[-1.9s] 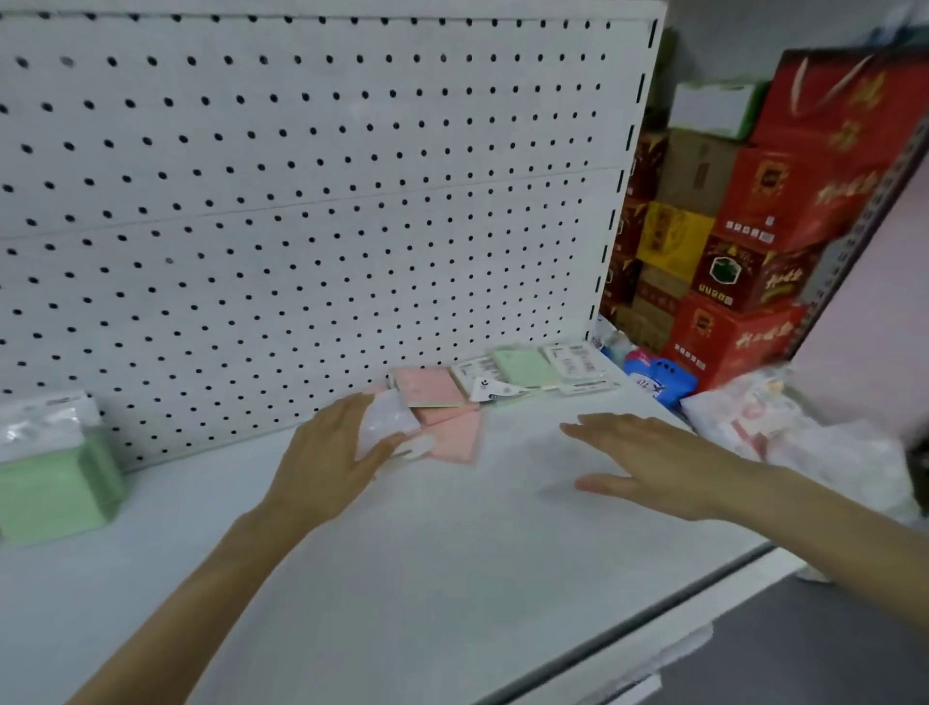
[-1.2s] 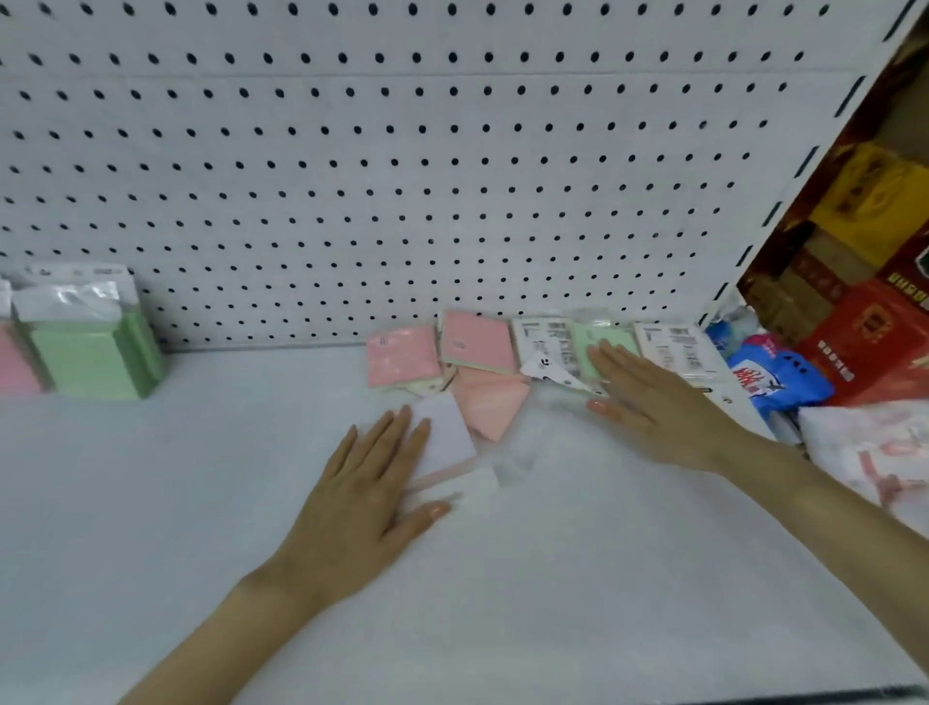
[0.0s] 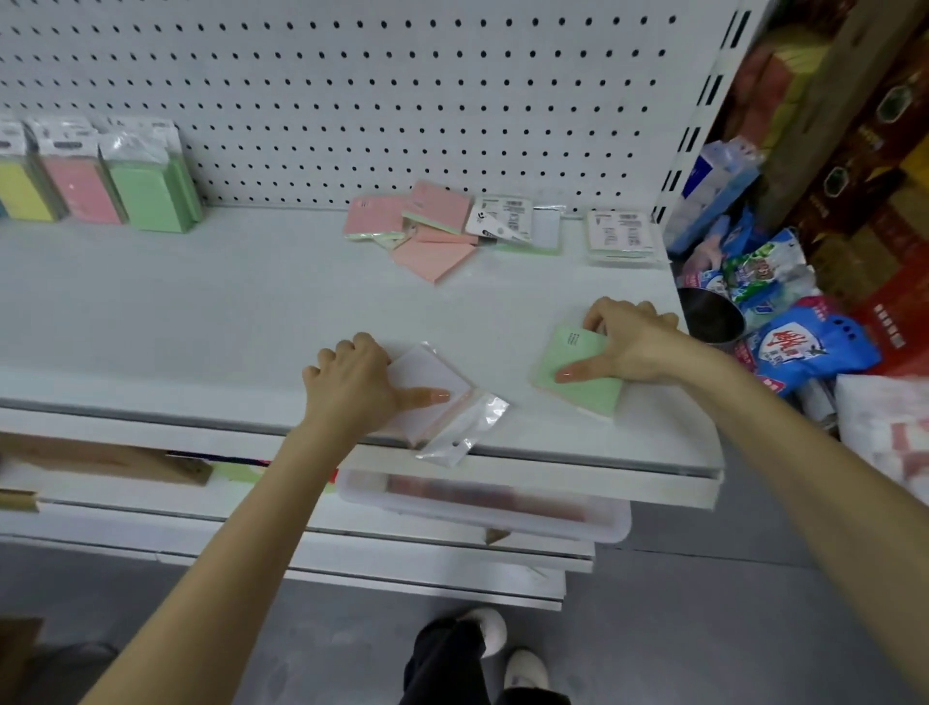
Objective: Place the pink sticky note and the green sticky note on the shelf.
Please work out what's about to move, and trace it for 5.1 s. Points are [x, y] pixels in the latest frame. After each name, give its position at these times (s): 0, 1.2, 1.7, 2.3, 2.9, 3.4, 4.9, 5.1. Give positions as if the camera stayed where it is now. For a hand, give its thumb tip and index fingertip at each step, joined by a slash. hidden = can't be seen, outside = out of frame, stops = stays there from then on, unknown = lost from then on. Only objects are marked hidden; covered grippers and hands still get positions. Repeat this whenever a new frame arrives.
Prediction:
pale pink sticky note pack: [428, 392] [294, 396] outside outside [16, 315] [5, 250] [67, 229] [73, 232]
green sticky note pack: [581, 369] [409, 376] [16, 443] [27, 297] [57, 298] [44, 265] [164, 201] [166, 201]
left hand: [446, 387]/[372, 361] [240, 359]/[293, 333] outside outside outside/[25, 292] [2, 258]/[8, 254] [55, 217]/[42, 202] [56, 219]/[54, 199]
right hand: [550, 376]/[585, 337] [394, 360]/[400, 345] outside outside [5, 277]/[29, 260] [31, 265]/[48, 256] [152, 195]/[173, 160] [148, 195]/[181, 154]

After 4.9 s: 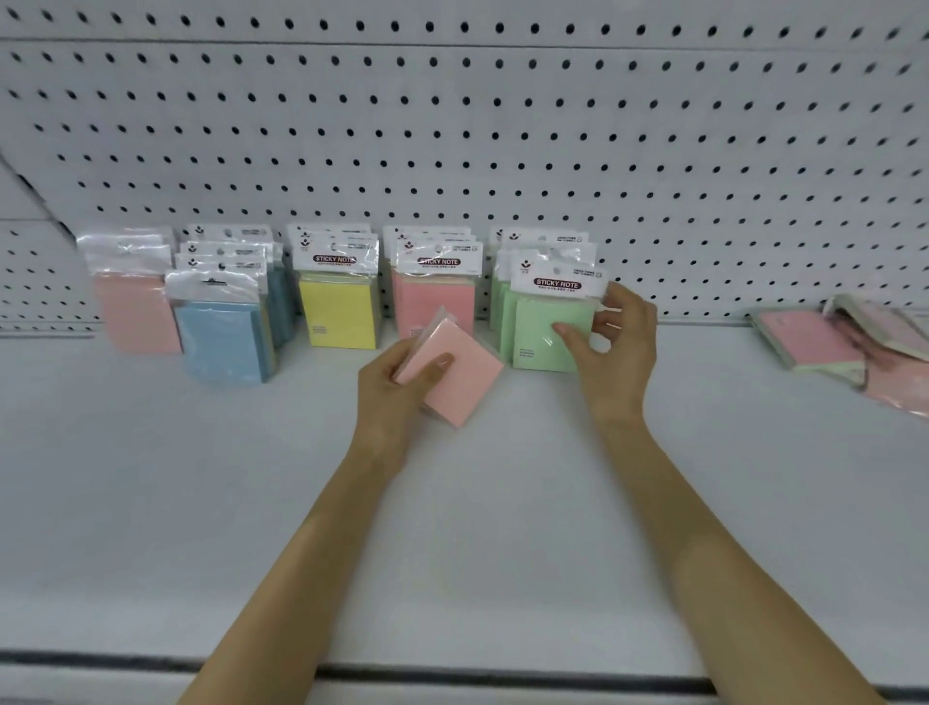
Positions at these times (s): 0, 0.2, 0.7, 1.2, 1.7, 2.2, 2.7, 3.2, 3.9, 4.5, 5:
pale pink sticky note pack: [453, 372] [452, 374] [437, 389] [293, 419] [82, 387] [120, 325] [127, 315] stops
left hand: [446, 360]/[441, 343] [452, 363]/[433, 334] [413, 365]/[429, 356] [241, 394]/[227, 364] [35, 341]/[20, 326] [81, 285]/[69, 268] [97, 275]/[80, 257] [96, 294]/[72, 263] [374, 318]/[380, 256] outside outside/[921, 309]
right hand: [560, 325]/[599, 284] [549, 325]/[605, 276] [436, 382]/[449, 355] [291, 414]/[306, 392] [82, 390]/[93, 367] [121, 350]/[139, 308] [114, 351]/[124, 310] [105, 346]/[123, 311] [489, 375]/[503, 305] outside outside

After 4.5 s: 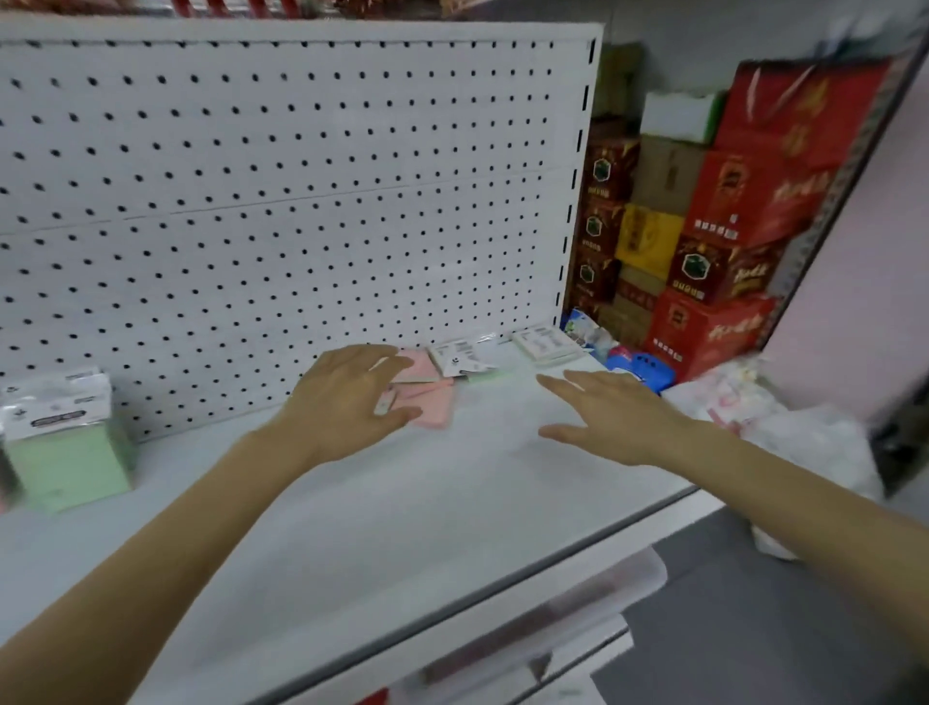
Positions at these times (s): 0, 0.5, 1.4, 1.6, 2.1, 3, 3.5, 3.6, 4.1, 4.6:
pink sticky note pack with label: [417, 365] [417, 365] [479, 481] [478, 486] [493, 493] [531, 639] outside outside outside outside
green sticky note pack: [546, 345] [546, 345] [589, 411] [582, 416] [609, 449] [608, 612] outside outside outside [67, 508]
left hand: [419, 411]/[408, 361] [435, 370]/[407, 347] [475, 442]/[439, 414] [499, 468]/[425, 432] [536, 488]/[467, 484] [532, 653]/[565, 590] outside outside outside outside
right hand: [538, 426]/[536, 367] [566, 375]/[558, 343] [589, 399]/[567, 375] [577, 423]/[562, 382] [601, 455]/[610, 427] [643, 658]/[617, 616] outside outside outside [80, 520]/[94, 453]

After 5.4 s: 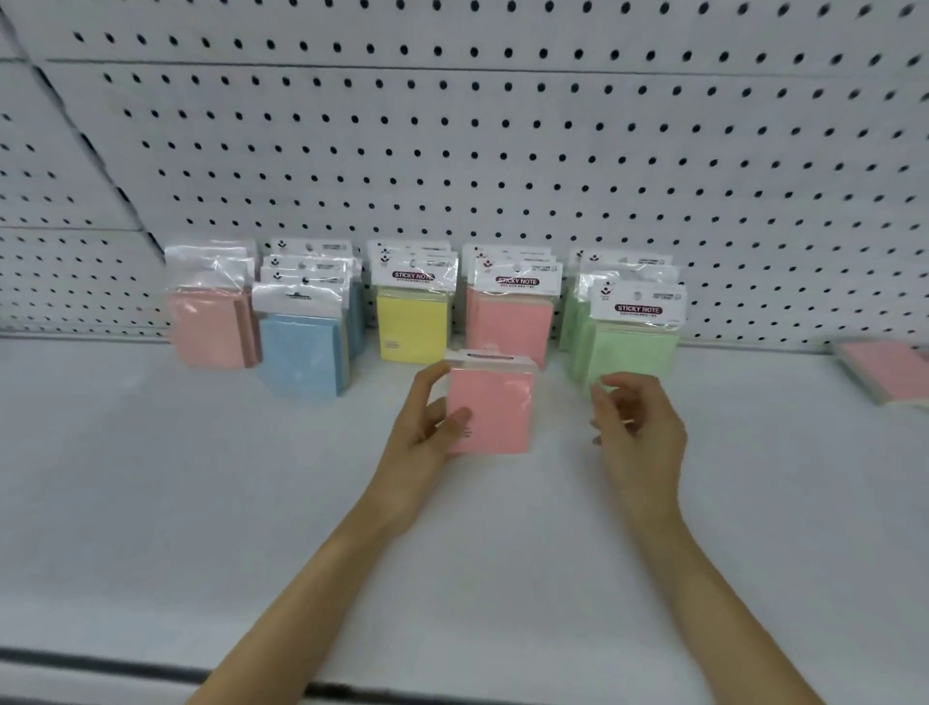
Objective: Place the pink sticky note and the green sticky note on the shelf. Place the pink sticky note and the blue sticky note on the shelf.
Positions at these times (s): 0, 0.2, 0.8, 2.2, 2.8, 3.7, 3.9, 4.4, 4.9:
pink sticky note pack with label: [489, 408] [498, 386] [502, 348] [501, 338] stops
pink sticky note pack with label: [888, 369] [888, 369] [888, 369] [888, 369] [888, 369] outside outside [921, 564] outside
left hand: [466, 409]/[462, 365] [480, 385]/[469, 334] [454, 377]/[464, 332] [645, 366]/[640, 316] outside/[925, 356] outside outside outside/[927, 538] outside
right hand: [597, 389]/[604, 380] [528, 388]/[534, 356] [536, 358]/[556, 311] [743, 392]/[743, 368] outside outside outside outside outside

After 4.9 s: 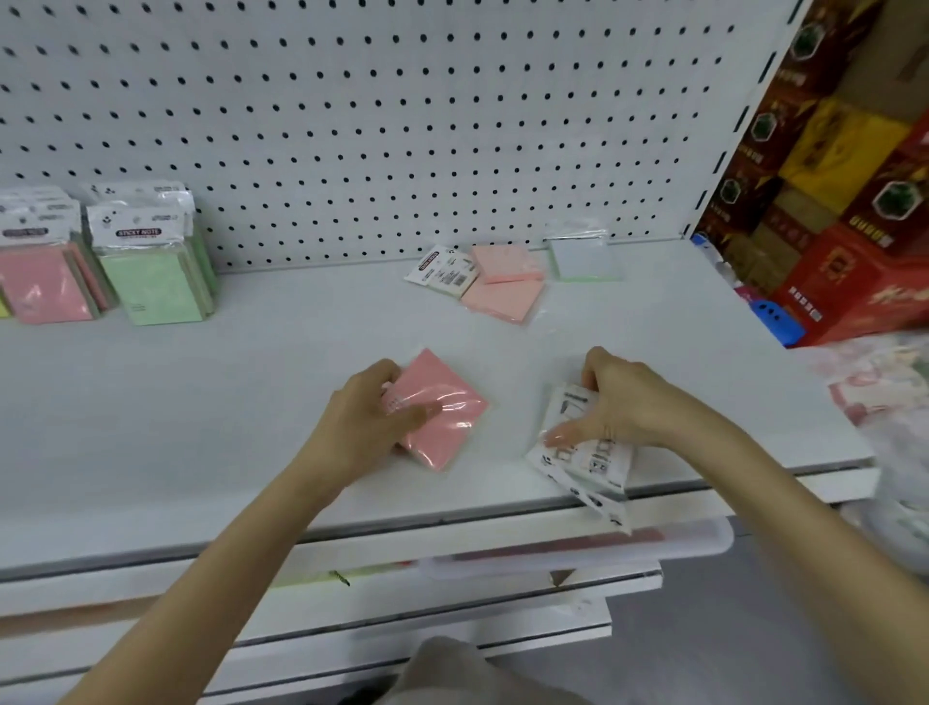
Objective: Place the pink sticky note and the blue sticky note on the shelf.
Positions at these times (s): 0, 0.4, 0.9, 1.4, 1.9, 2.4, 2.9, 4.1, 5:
pink sticky note pack with label: [434, 407] [445, 421] [382, 455] [283, 449] outside outside outside outside [69, 286]
blue sticky note pack: [588, 443] [559, 374] [421, 433] [338, 436] [10, 424] outside outside stops
left hand: [439, 402]/[415, 399] [412, 402]/[434, 415] [362, 427]/[415, 418] [295, 451]/[295, 404] outside outside outside outside outside
right hand: [539, 444]/[582, 392] [578, 332]/[564, 346] [440, 463]/[406, 441] [318, 424]/[338, 400] outside/[6, 354] outside outside outside [56, 292]/[64, 227]

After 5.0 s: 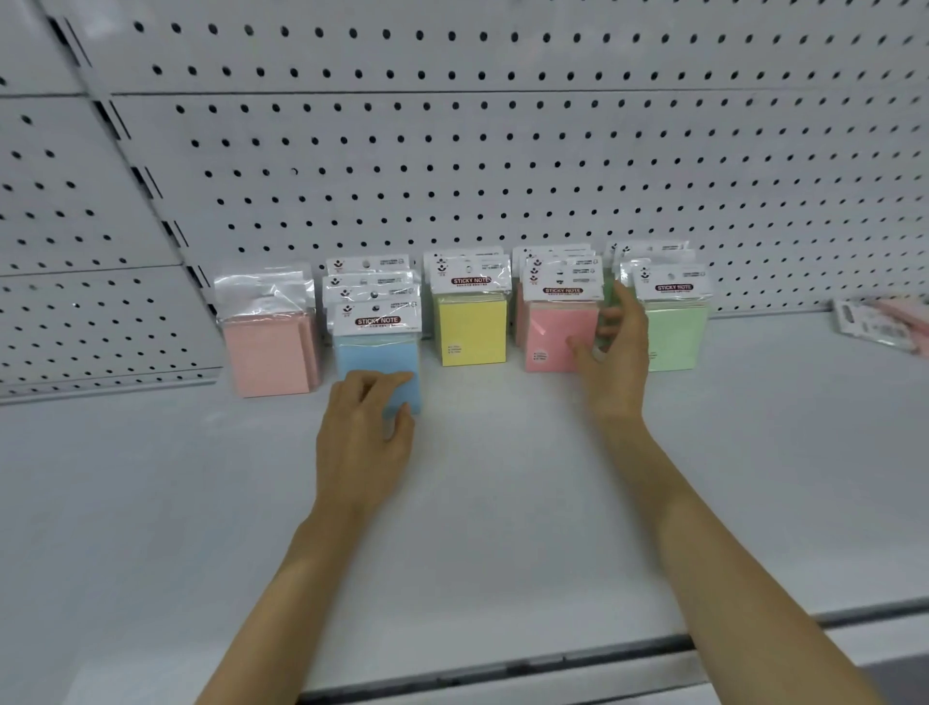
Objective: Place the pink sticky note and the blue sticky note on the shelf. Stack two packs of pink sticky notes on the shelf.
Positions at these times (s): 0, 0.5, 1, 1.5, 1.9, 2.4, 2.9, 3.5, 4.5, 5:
pale pink sticky note pack: outside outside outside outside outside outside outside outside outside [639, 444]
pale pink sticky note pack: [909, 311] [909, 311] [909, 311] [909, 311] [909, 311] outside outside outside outside [686, 444]
left hand: [400, 408]/[407, 376] [416, 409]/[410, 381] [735, 361]/[714, 308] outside/[908, 309] outside/[906, 352] outside outside outside outside/[923, 447] [682, 464]/[647, 440]
right hand: [575, 341]/[618, 282] [585, 344]/[608, 302] [846, 386]/[842, 340] outside outside outside outside outside outside [722, 427]/[714, 400]

